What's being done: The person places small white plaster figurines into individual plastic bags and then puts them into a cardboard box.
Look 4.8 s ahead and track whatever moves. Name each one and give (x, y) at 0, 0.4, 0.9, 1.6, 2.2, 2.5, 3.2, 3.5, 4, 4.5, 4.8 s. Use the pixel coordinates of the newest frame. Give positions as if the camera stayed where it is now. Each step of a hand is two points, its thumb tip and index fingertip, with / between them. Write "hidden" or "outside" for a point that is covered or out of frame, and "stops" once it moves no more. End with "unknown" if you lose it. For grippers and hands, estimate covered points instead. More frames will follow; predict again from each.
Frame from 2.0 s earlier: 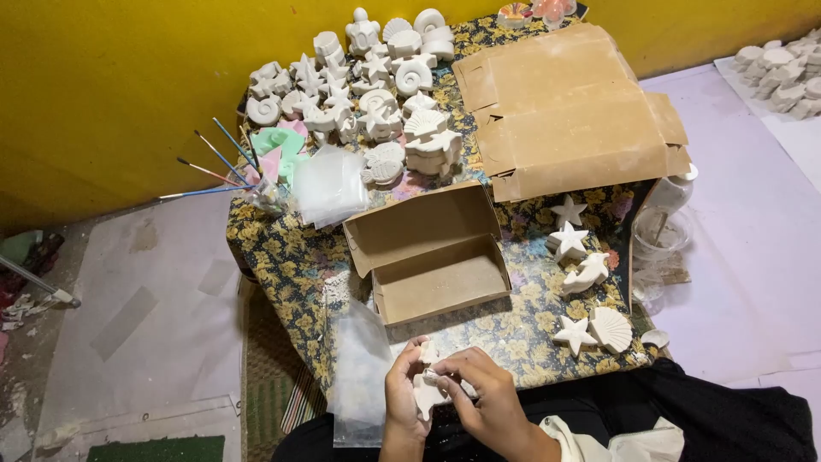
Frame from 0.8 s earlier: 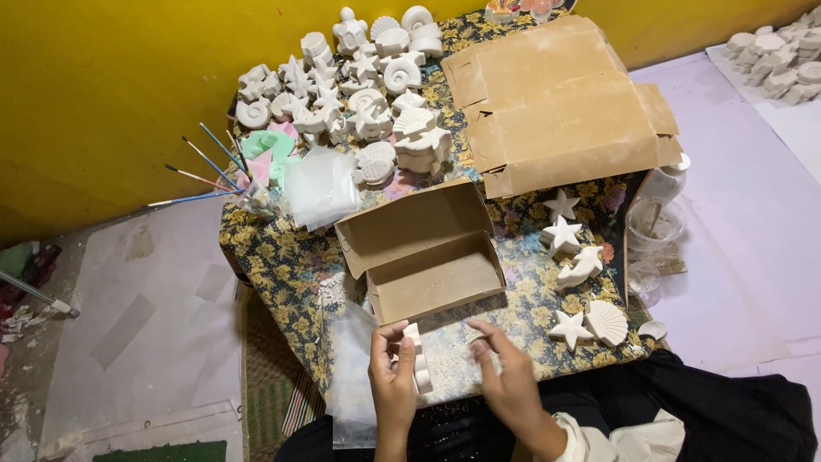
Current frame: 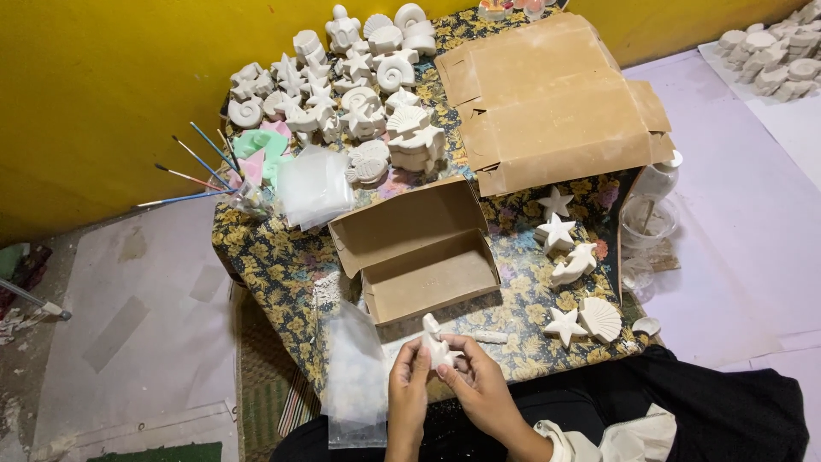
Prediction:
white plaster dolphin figurine: (436, 346) (435, 364) (425, 374) (419, 361) (412, 362) (413, 363) (404, 359) (400, 359) (402, 363) (399, 373) (412, 369)
left hand: (426, 352)/(434, 341) (419, 361)/(436, 353) (410, 366)/(433, 357) (401, 362)/(423, 349) (396, 361)/(422, 348) (396, 363)/(421, 349) (389, 362)/(412, 345) (387, 363)/(408, 345) (394, 366)/(412, 345) (376, 369)/(417, 357) (377, 377)/(423, 363)
right hand: (442, 369)/(438, 343) (440, 381)/(422, 360) (444, 386)/(417, 368) (428, 411)/(409, 376) (438, 396)/(411, 369) (430, 400)/(414, 381) (428, 414)/(422, 364) (426, 427)/(413, 383) (430, 411)/(429, 360) (430, 407)/(416, 383) (413, 407)/(390, 381)

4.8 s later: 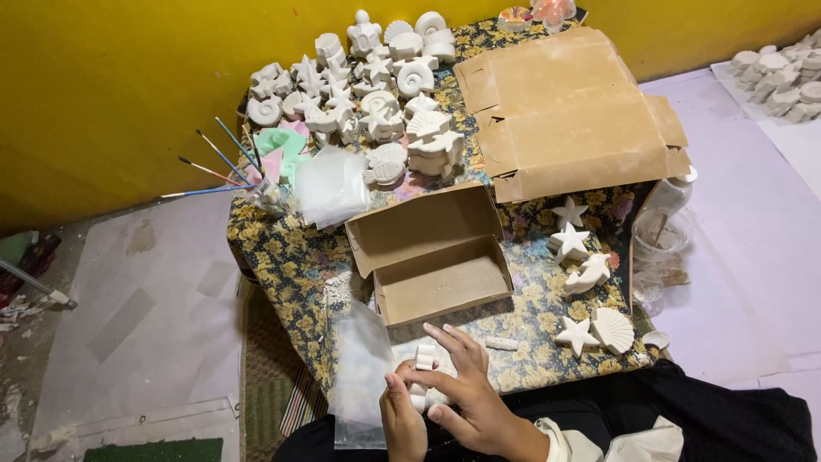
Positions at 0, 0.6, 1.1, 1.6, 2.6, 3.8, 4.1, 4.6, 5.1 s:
white plaster dolphin figurine: (422, 370) (417, 370) (414, 377) (418, 385) stops
left hand: (387, 376)/(432, 364) (383, 375)/(431, 363) (384, 375)/(431, 365) (393, 367)/(439, 367) (390, 367)/(416, 352) (394, 366)/(416, 365) (398, 369)/(427, 373) (407, 371)/(427, 366) (412, 371)/(435, 367)
right hand: (427, 406)/(403, 379) (438, 392)/(419, 353) (435, 377)/(432, 330) (454, 344)/(453, 323) (445, 365)/(455, 382) (439, 440)/(410, 405) (443, 393)/(417, 354) (448, 441)/(410, 401) (449, 399)/(420, 355)

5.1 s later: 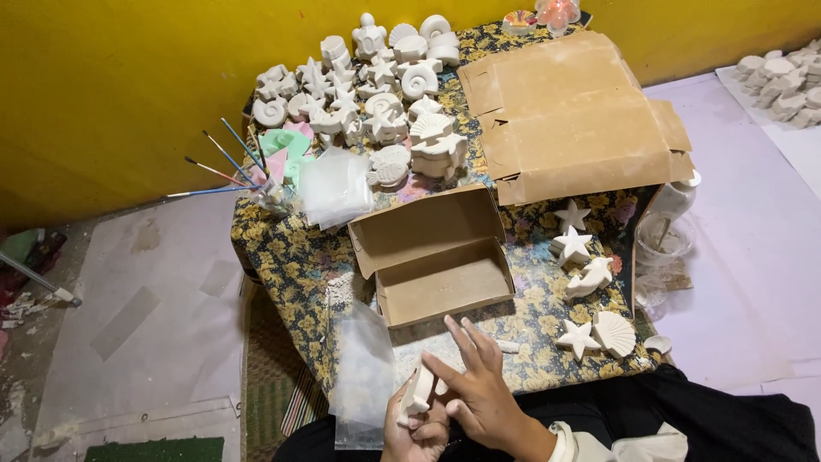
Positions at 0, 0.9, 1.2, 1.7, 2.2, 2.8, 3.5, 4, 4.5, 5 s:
white plaster dolphin figurine: (417, 390) (415, 379) (416, 376) (420, 381) (418, 374) (424, 374) (438, 381) (436, 377) (429, 360) (433, 362)
small rolled piece of sandpaper: (507, 345) (507, 345) (507, 345) (507, 345) (497, 342) (477, 345) (465, 349) (462, 347) (459, 353) (457, 359)
left hand: (413, 374)/(436, 370) (411, 366)/(428, 353) (412, 365)/(431, 355) (411, 366)/(434, 361) (395, 360)/(413, 343) (407, 359)/(426, 347) (420, 358)/(442, 347) (410, 357)/(440, 344) (451, 361)/(428, 346) (457, 357)/(432, 348)
right hand: (449, 401)/(420, 357) (453, 398)/(446, 395) (428, 434)/(403, 395) (432, 427)/(410, 387) (490, 361)/(489, 337) (475, 354)/(469, 338) (461, 367)/(467, 350) (464, 359)/(461, 350) (460, 364)/(462, 354) (458, 369)/(458, 359)

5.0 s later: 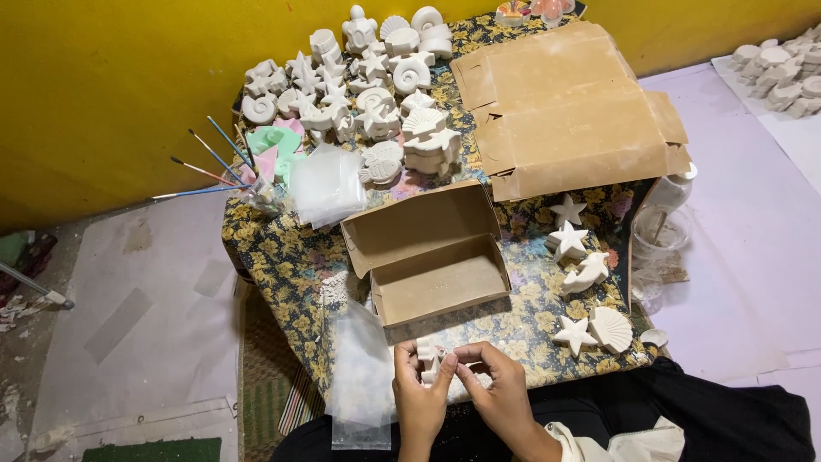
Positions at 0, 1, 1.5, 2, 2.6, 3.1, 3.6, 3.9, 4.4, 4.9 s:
white plaster dolphin figurine: (430, 362) (431, 358) (431, 358) (431, 360) (431, 362) (428, 362) (438, 372) (432, 368) (432, 362) (435, 378)
small rolled piece of sandpaper: (453, 361) (455, 351) (455, 350) (461, 357) (461, 352) (473, 350) (468, 352) (467, 352) stops
left hand: (454, 357)/(428, 348) (452, 353)/(432, 345) (451, 352)/(432, 346) (450, 356)/(435, 343) (454, 359)/(435, 346) (449, 360)/(437, 348) (464, 368)/(437, 359) (450, 364)/(433, 356) (451, 360)/(434, 350) (401, 350)/(435, 341)
right hand: (454, 370)/(454, 360) (464, 359)/(467, 340) (462, 359)/(464, 333) (476, 359)/(461, 348) (464, 357)/(461, 350) (469, 359)/(465, 348) (470, 363)/(471, 331) (469, 360)/(465, 334) (464, 359)/(456, 353) (465, 355)/(456, 321)

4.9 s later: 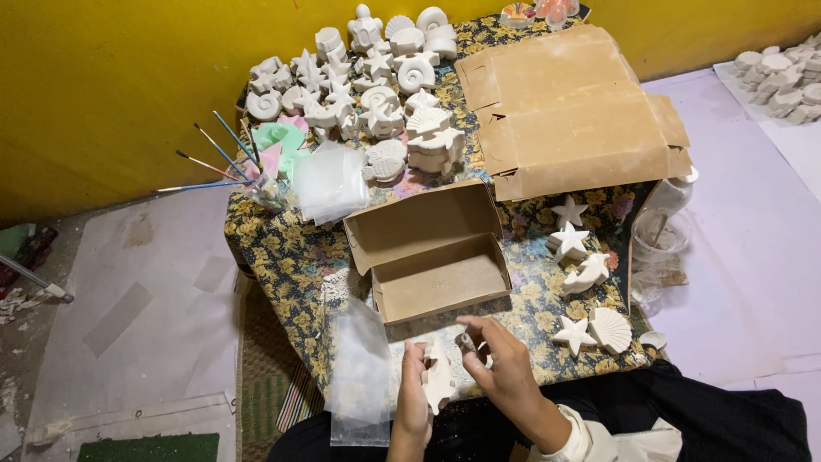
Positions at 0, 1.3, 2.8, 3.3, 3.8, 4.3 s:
small rolled piece of sandpaper: (466, 345) (439, 365) (446, 364) (442, 369) (433, 395) (445, 364)
left hand: (404, 348)/(437, 340) (423, 356)/(442, 355) (416, 354)/(433, 343) (414, 353)/(428, 342) (407, 351)/(422, 338) (418, 355)/(437, 353)
right hand: (468, 353)/(459, 320) (442, 363)/(455, 371) (447, 376)/(445, 356) (436, 382)/(437, 367) (440, 405)/(435, 392) (449, 378)/(444, 359)

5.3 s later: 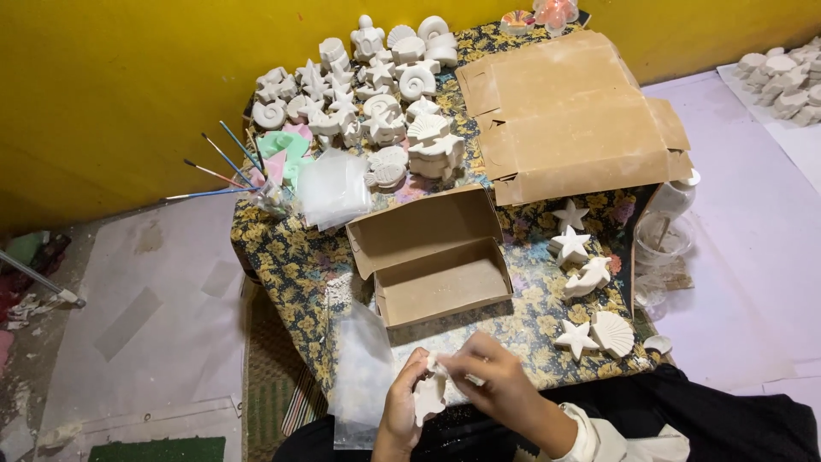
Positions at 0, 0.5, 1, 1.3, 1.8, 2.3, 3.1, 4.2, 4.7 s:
white plaster dolphin figurine: (428, 391) (426, 388) (434, 385) (432, 380) (432, 369) (429, 375) (422, 357) (414, 348) (420, 322)
small rolled piece of sandpaper: (439, 367) (510, 324) (522, 328) (522, 328) (522, 328) (522, 328) (522, 328) (522, 328) hidden
left hand: (422, 362)/(434, 364) (415, 367)/(431, 356) (420, 365)/(434, 366) (444, 382)/(428, 358) (467, 393)/(418, 353) (389, 372)/(432, 354) (394, 357)/(423, 333) (413, 353)/(414, 346) (420, 346)/(419, 339)
right hand: (451, 378)/(439, 365) (505, 334)/(502, 319) (468, 384)/(429, 373) (463, 385)/(435, 371) (474, 365)/(467, 324) (451, 389)/(445, 338) (470, 349)/(476, 312) (445, 367)/(430, 350) (441, 331)/(422, 301)

